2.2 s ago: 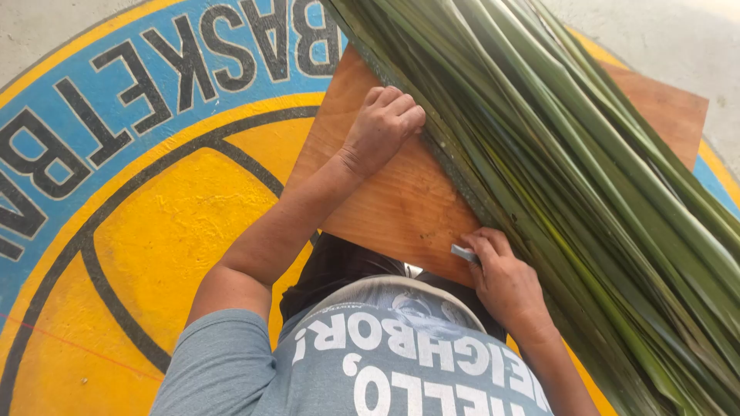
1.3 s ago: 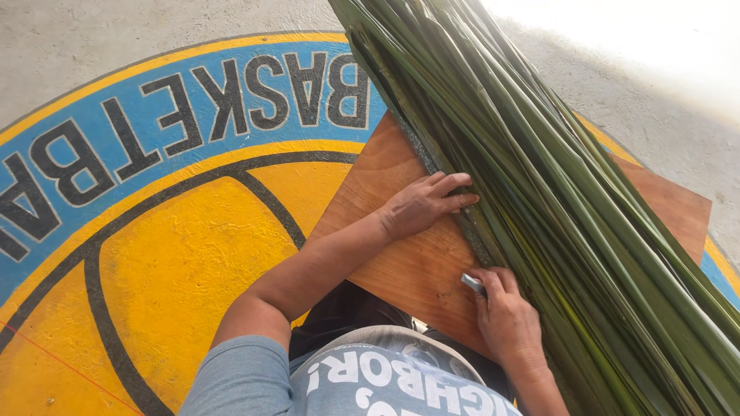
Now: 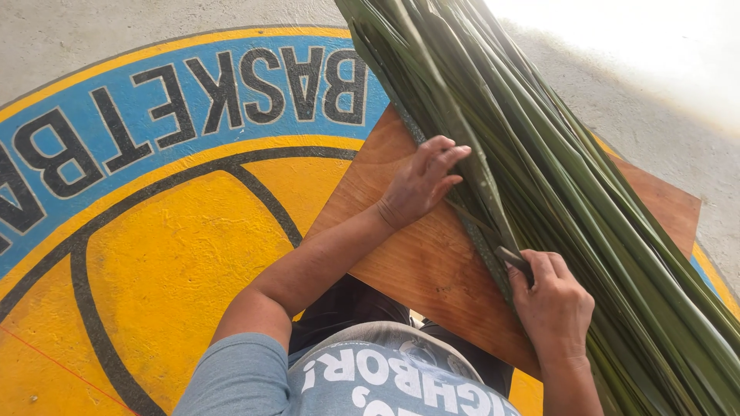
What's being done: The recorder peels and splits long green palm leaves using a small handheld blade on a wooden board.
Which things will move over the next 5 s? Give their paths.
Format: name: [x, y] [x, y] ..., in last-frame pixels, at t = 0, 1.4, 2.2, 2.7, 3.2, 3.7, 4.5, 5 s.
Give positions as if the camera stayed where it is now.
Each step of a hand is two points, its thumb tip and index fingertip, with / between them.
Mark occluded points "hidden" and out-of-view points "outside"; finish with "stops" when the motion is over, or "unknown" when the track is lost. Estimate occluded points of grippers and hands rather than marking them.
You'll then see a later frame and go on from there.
small black blade: [513, 259] [620, 174] hidden hidden [424, 169] [446, 180] [445, 183] [448, 190]
single long green palm leaf: [480, 179] [585, 207] hidden hidden [417, 139] [444, 156] [466, 161] [468, 162]
left hand: [461, 179]/[467, 151] [466, 202]/[490, 188] [466, 188]/[485, 163] [462, 171]/[474, 140] [428, 156]/[440, 152] [446, 150]/[448, 109] [427, 169]/[414, 128] [424, 189]/[420, 174]
right hand: [513, 265]/[526, 254] [587, 193]/[582, 194] unknown

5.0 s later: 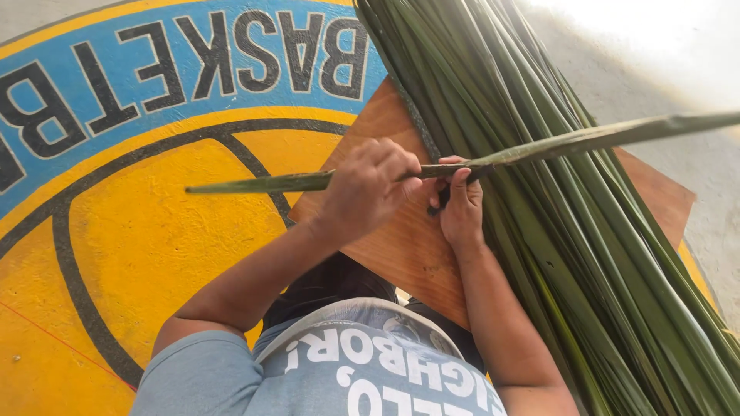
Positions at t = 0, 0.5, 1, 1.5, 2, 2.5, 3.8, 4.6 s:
small black blade: [444, 194] [465, 185] [481, 188] [497, 192] [514, 195] [448, 223] [656, 207] [675, 213]
single long green palm leaf: [468, 168] [496, 149] [476, 170] [474, 177] [482, 184] [475, 144] [557, 177] [576, 203]
left hand: [421, 195]/[417, 179] [420, 177]/[419, 173] [476, 154]/[487, 151] [491, 170]/[515, 129] [494, 154]/[484, 151] [527, 98]/[551, 47] [559, 211]/[558, 179] [569, 206]/[621, 162]
right hand: [466, 172]/[443, 162] [453, 176]/[439, 170] [449, 172]/[438, 175] [473, 172]/[449, 174] [490, 173]/[475, 171] [435, 212]/[420, 193] [592, 176]/[648, 132] [621, 180]/[674, 151]

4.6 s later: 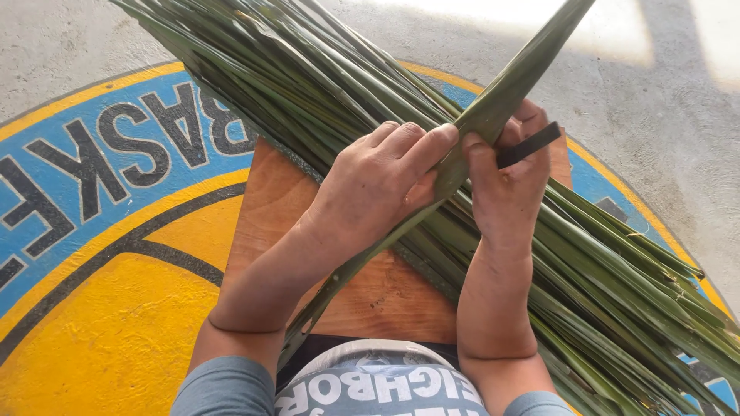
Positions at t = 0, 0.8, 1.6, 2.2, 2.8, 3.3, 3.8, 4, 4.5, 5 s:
small black blade: [523, 149] [531, 146] [546, 142] [543, 143] [534, 145] [549, 149] [545, 152] [553, 151] [565, 154] [563, 174]
single long green palm leaf: [445, 176] [437, 175] [451, 162] [428, 172] [422, 186] [415, 194] [411, 199] [416, 196] [415, 204] [410, 211]
left hand: [438, 182]/[449, 133] [435, 175]/[429, 151] [471, 181]/[452, 100] [430, 150]/[439, 113] [449, 145]/[448, 126] [445, 144]/[450, 112] [446, 130]/[447, 117] [451, 139]/[454, 117] [451, 150]/[467, 109] [451, 170]/[458, 143]
right hand: [474, 139]/[497, 101] [477, 128]/[482, 111] [488, 123]/[490, 120] [494, 115]/[498, 115] [472, 133]/[486, 108] [488, 122]/[504, 109] [485, 125]/[510, 109] [501, 119]/[526, 111] [507, 123]/[546, 99] [505, 126]/[523, 105]

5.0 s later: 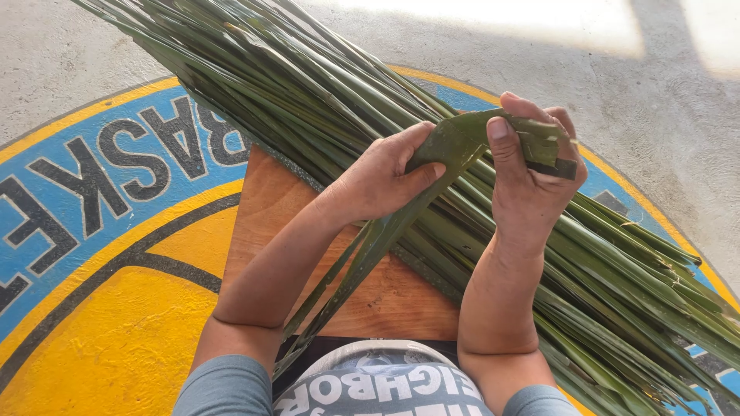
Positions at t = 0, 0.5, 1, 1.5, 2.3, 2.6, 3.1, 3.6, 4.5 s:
small black blade: [555, 168] [535, 157] [517, 147] [531, 158] [506, 230] [524, 182] [533, 181] [522, 182] [521, 160]
single long green palm leaf: [405, 210] [395, 184] [396, 184] [399, 204] [380, 223] [402, 222] [416, 216] [410, 209] [404, 210]
left hand: [444, 168]/[450, 141] [422, 132]/[433, 110] [421, 136]/[431, 112] [434, 154]/[443, 105] [406, 172]/[434, 154] [435, 169]/[447, 139] [442, 151]/[447, 135] [430, 148]/[436, 124] [419, 147]/[425, 133]
right hand: [495, 122]/[513, 100] [542, 146]/[564, 88] [465, 138]/[492, 94] [467, 141]/[484, 128] [445, 188]/[445, 195] [449, 158]/[488, 122] [460, 144]/[500, 113] [457, 145]/[491, 110] [462, 152]/[470, 134]

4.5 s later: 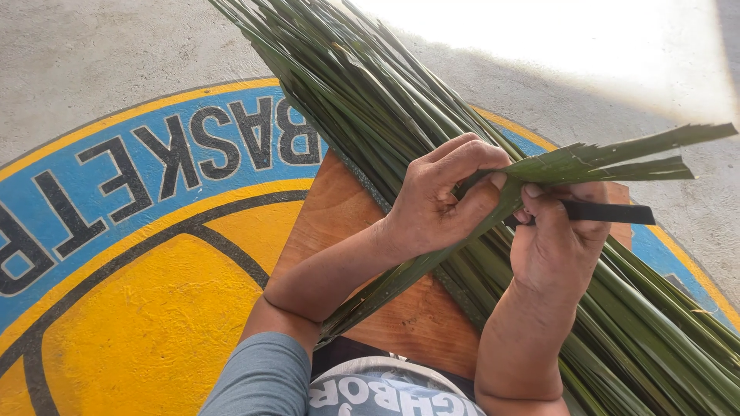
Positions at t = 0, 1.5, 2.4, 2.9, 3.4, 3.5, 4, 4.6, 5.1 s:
small black blade: [595, 213] [609, 198] [609, 198] [608, 196] [589, 190] [591, 188] [585, 192] [578, 183] [563, 186]
single long green palm leaf: [468, 235] [481, 244] [479, 244] [474, 249] [465, 252] [462, 251] [448, 241] [448, 245] [437, 238]
left hand: [499, 179]/[509, 168] [523, 197]/[527, 188] [530, 201]/[530, 181] [527, 207]/[526, 208] [524, 193]/[514, 203] [523, 192]/[512, 202] [521, 192]/[516, 197] [518, 184]/[520, 187] [505, 168]/[501, 177]
right hand: [534, 193]/[547, 178] [535, 180]/[548, 171] [553, 177]/[551, 174] [548, 168]/[552, 166] [546, 167]/[544, 163] [557, 166]/[544, 164] [550, 167]/[534, 168] [546, 167]/[532, 162] [597, 176]/[547, 136]

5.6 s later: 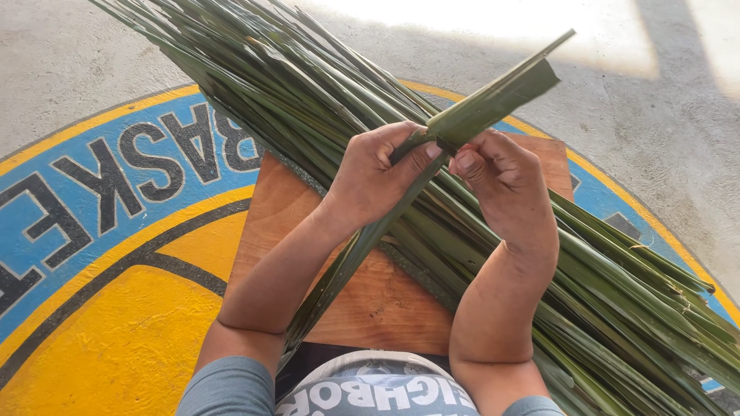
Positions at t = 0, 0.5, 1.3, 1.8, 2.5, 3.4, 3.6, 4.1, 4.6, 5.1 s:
small black blade: [453, 151] [447, 145] [430, 134] [442, 134] [458, 134] hidden hidden [569, 144] [646, 198] [582, 201]
single long green palm leaf: [384, 222] [373, 232] [367, 231] [370, 253] [363, 229] [476, 190] [467, 196] [291, 204] [209, 198] [228, 204]
left hand: [438, 147]/[440, 148] [436, 142]/[438, 137] [431, 140]/[437, 138] [445, 154]/[443, 148] [421, 123]/[427, 114] [215, 205]/[213, 200] [225, 201]/[212, 186] [304, 243]/[298, 235] [225, 242]/[230, 237] [233, 253]/[247, 238]
right hand: [459, 160]/[446, 141] [461, 162]/[454, 145] [446, 153]/[442, 122] [468, 122]/[459, 98] [431, 153]/[428, 126] [601, 118]/[566, 123] [595, 121]/[567, 122] [606, 71]/[595, 100] [619, 191]/[607, 191] [564, 200]/[563, 212]

